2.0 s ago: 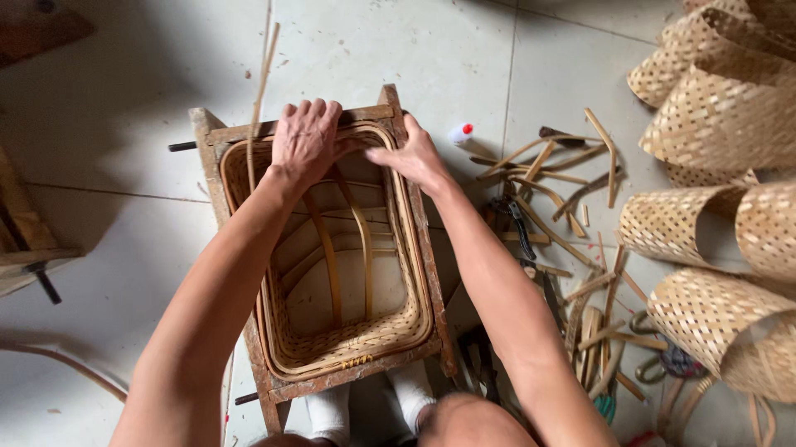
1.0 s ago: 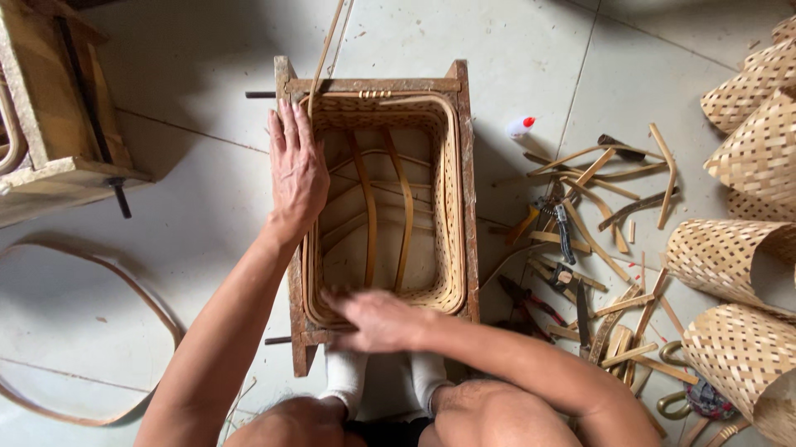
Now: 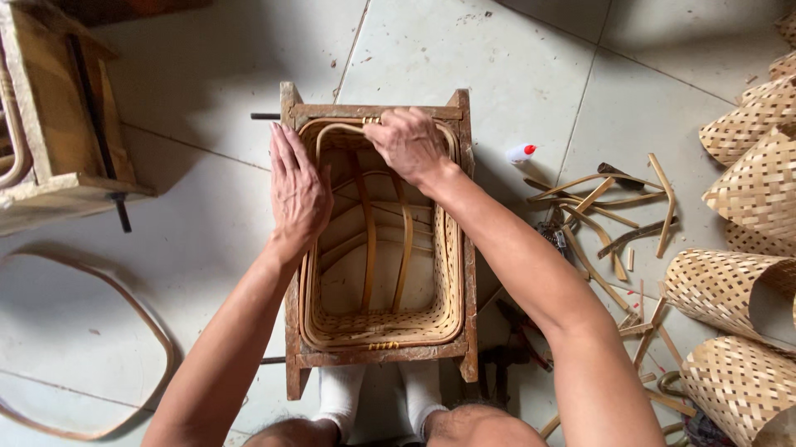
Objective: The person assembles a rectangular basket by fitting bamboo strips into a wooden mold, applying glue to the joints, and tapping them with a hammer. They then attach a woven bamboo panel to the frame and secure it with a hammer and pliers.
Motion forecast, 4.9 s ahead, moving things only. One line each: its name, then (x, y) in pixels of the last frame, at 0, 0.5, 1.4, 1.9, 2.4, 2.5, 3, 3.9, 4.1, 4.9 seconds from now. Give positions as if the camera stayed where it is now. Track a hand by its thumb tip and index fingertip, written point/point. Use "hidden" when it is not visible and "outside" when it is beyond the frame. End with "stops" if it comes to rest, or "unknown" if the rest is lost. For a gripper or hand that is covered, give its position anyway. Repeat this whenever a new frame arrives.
yellow-handled pruning shears: hidden hidden hidden hidden hidden hidden hidden (538, 237) (547, 235) (461, 236)
left hand: (329, 163)/(282, 127) (313, 148)/(295, 134) (306, 147)/(288, 128) (309, 152)/(292, 135) (335, 132)/(336, 105) (365, 131)/(378, 114) (384, 132)/(389, 123) (365, 128)/(369, 126) (376, 127)/(379, 127) (382, 127)/(389, 120)
right hand: (367, 133)/(378, 139) (363, 122)/(375, 131) (303, 288)/(329, 298) (425, 137)/(426, 126) (425, 134)/(426, 127) (425, 133)/(426, 127) (427, 130)/(429, 127) (520, 241)/(575, 236) (523, 251)/(573, 236) (442, 256)/(441, 235)

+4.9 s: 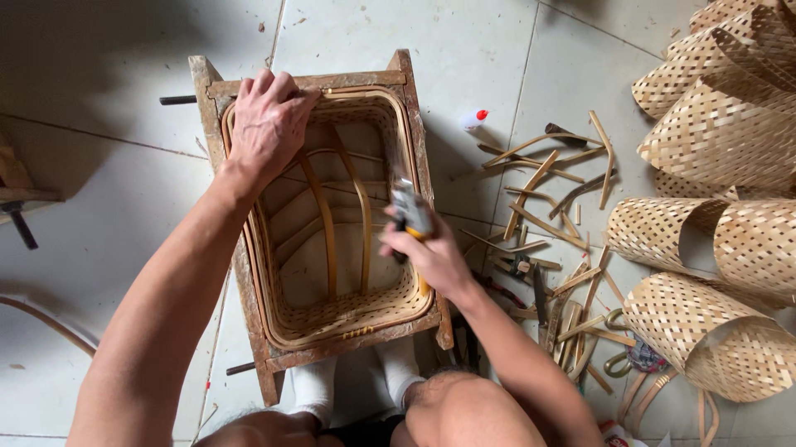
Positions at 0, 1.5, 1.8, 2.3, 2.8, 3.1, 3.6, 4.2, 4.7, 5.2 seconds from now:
long thin bamboo rim strip: (286, 340) (295, 335) (287, 338) (286, 345) (283, 343) (286, 335) (293, 328) (295, 324) (287, 331) (282, 337)
yellow-handled pruning shears: (409, 214) (338, 151) (509, 176) (517, 220) stops
left hand: (309, 103)/(316, 94) (307, 104)/(318, 94) (306, 106)/(318, 97) (323, 126)/(322, 114) (321, 137)/(311, 106) (322, 136)/(318, 111) (325, 138)/(327, 124) (323, 137)/(328, 125) (323, 134)/(320, 128) (325, 130)/(322, 127)
right hand: (392, 237)/(388, 215) (329, 171)/(331, 158) (480, 184)/(496, 177) (444, 170)/(448, 164) (328, 113)/(335, 125) (332, 116)/(341, 125) (342, 117)/(335, 125) (344, 116)/(343, 125) (337, 112)/(347, 134) (384, 121)/(398, 95)

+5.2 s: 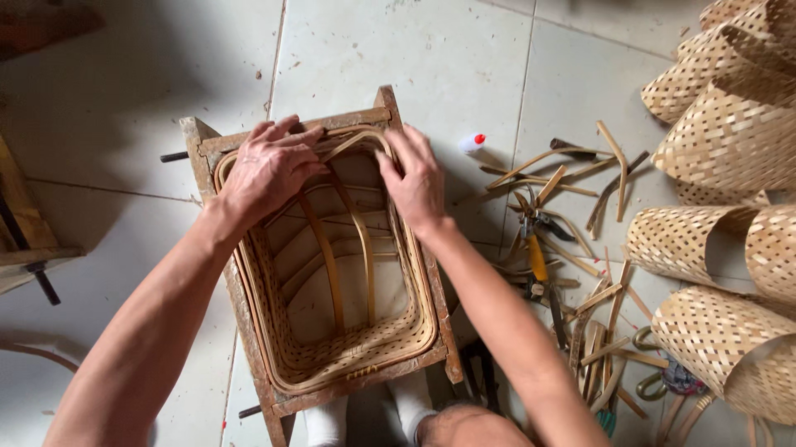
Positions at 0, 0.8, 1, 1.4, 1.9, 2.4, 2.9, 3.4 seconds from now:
long thin bamboo rim strip: (289, 386) (295, 360) (300, 357) (307, 375) (317, 385) (314, 387) (314, 383) (321, 389)
wooden mold holding a woven basket: (323, 257) (316, 237) (320, 232) (328, 243) (326, 257) stops
left hand: (321, 170)/(318, 167) (311, 147)/(308, 143) (309, 144)/(307, 141) (319, 159)/(315, 157) (319, 167)/(318, 163) (317, 164)/(313, 167) (320, 168)/(313, 169) (322, 173)/(319, 168)
right hand: (380, 155)/(392, 128) (397, 208)/(418, 174) (403, 207)/(420, 170) (400, 229)/(432, 183) (446, 341)/(426, 322) (381, 392)/(365, 353) (315, 395)/(319, 387) (351, 250)/(356, 246)

